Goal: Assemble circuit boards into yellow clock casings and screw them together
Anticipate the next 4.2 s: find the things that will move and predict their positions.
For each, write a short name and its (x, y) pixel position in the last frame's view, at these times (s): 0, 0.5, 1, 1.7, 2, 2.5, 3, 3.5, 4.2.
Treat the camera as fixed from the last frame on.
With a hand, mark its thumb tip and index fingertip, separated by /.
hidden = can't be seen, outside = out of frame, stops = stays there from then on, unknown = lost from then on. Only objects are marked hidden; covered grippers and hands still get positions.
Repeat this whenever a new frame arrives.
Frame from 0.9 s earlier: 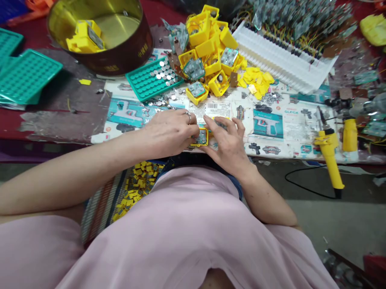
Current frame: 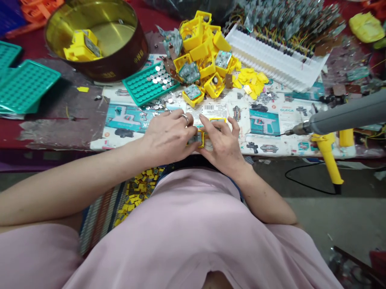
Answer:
yellow plastic casing: (197, 139) (197, 139) (194, 140) (193, 140) (192, 141) (193, 142) (192, 141) (193, 140) (172, 109)
small circuit board: (197, 138) (195, 138) (179, 135) (177, 124) (177, 118) (173, 125) (180, 122) (184, 118) hidden
left hand: (199, 141)/(191, 134) (196, 145)/(192, 134) (185, 133)/(177, 130) (184, 116)/(180, 115) (179, 115)/(181, 108) (176, 116)/(178, 114) (177, 127)/(185, 107) (188, 143)/(185, 107) (147, 98)/(185, 115)
right hand: (199, 144)/(198, 117) (198, 144)/(198, 116) (195, 146)/(198, 119) (194, 147)/(197, 121) (195, 147)/(194, 121) (198, 147)/(193, 126) (183, 124)/(187, 126) (185, 121)/(191, 123) (210, 126)/(204, 122)

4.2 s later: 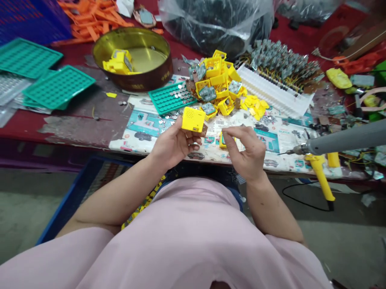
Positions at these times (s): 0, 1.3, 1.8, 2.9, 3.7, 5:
yellow plastic casing: (194, 120) (183, 123) (189, 128) (194, 125) (195, 127) (191, 133)
small circuit board: hidden (207, 139) (209, 145) (212, 143) (212, 140) (212, 149)
left hand: (180, 109)/(203, 125) (170, 117)/(197, 124) (179, 125)/(203, 129) (181, 117)/(207, 128) (182, 122)/(205, 129) (180, 122)/(200, 136)
right hand: (227, 136)/(222, 132) (208, 147)/(205, 127) (204, 153)/(207, 140) (216, 143)/(207, 150) (217, 132)/(210, 150) (215, 145)/(212, 144)

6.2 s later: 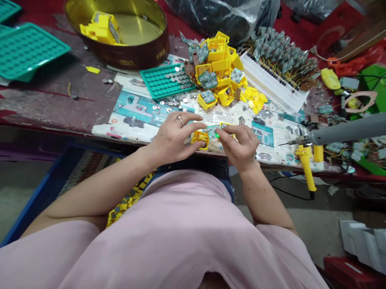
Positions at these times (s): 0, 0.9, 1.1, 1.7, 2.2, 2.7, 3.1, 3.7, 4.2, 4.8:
small circuit board: (213, 132) (205, 127) (206, 127) (206, 125) (208, 126) (208, 128) (208, 129) (208, 130) (208, 131) (211, 144)
left hand: (204, 144)/(205, 129) (201, 123)/(201, 125) (201, 124)/(203, 124) (203, 122)/(200, 122) (200, 124)/(201, 126) (200, 125)/(202, 126) (200, 125)/(202, 126) (200, 127)/(201, 128) (197, 134)/(201, 133) (196, 147)/(202, 120)
right hand: (220, 135)/(214, 132) (211, 131)/(208, 127) (211, 132)/(207, 126) (213, 134)/(209, 124) (212, 133)/(210, 127) (211, 135)/(211, 130) (212, 136)/(211, 132) (210, 137)/(211, 134) (208, 143)/(213, 131) (220, 153)/(211, 151)

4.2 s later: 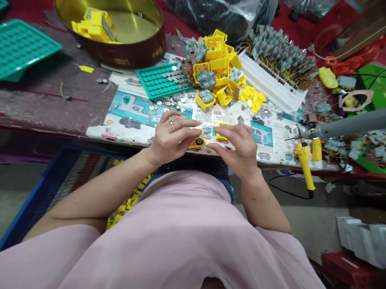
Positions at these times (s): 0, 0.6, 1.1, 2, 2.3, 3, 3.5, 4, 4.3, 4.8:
small circuit board: (207, 131) (210, 144) (211, 151) (209, 152) (208, 150) (204, 142) (201, 142) (199, 142) stops
left hand: (196, 134)/(199, 133) (195, 147)/(201, 120) (195, 152)/(200, 144) (192, 153)/(199, 149) (192, 154)/(199, 148) (193, 152)/(197, 147) (193, 153)/(194, 150) (189, 152)/(191, 150) (189, 153)/(192, 146) (190, 152)/(194, 147)
right hand: (207, 143)/(212, 131) (219, 153)/(210, 151) (220, 161)/(212, 158) (217, 155)/(210, 149) (211, 163)/(206, 159) (214, 155)/(204, 146) (210, 152)/(203, 149) (204, 153)/(201, 146) (202, 152)/(198, 146) (201, 151)/(198, 145)

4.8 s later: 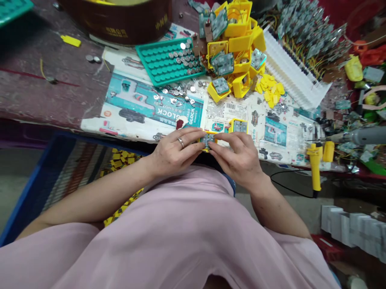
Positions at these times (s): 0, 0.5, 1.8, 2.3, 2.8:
left hand: (199, 151)/(206, 147) (199, 150)/(207, 143) (198, 149)/(207, 143) (198, 149)/(207, 144) (200, 144)/(212, 133)

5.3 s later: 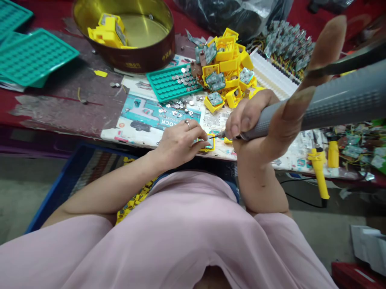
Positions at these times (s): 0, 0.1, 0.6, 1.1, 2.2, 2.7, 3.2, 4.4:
grey electric screwdriver: hidden hidden hidden (287, 103) hidden (330, 125) outside outside
yellow plastic casing: (206, 144) (206, 144) (206, 142) (207, 143) (206, 143) (207, 143) (213, 142) (208, 160)
small circuit board: (206, 143) (206, 143) (206, 141) (207, 142) (206, 142) (207, 142) (214, 137) (209, 157)
left hand: (206, 140)/(203, 139) (208, 141)/(203, 140) (210, 146)/(206, 138) (203, 148)/(207, 142) (200, 147)/(207, 145) (201, 147)/(212, 132) (210, 145)/(213, 134) (203, 168)/(202, 122)
right hand: (282, 101)/(227, 104) (282, 101)/(229, 108) (254, 105)/(237, 135) (253, 88)/(239, 125) unknown

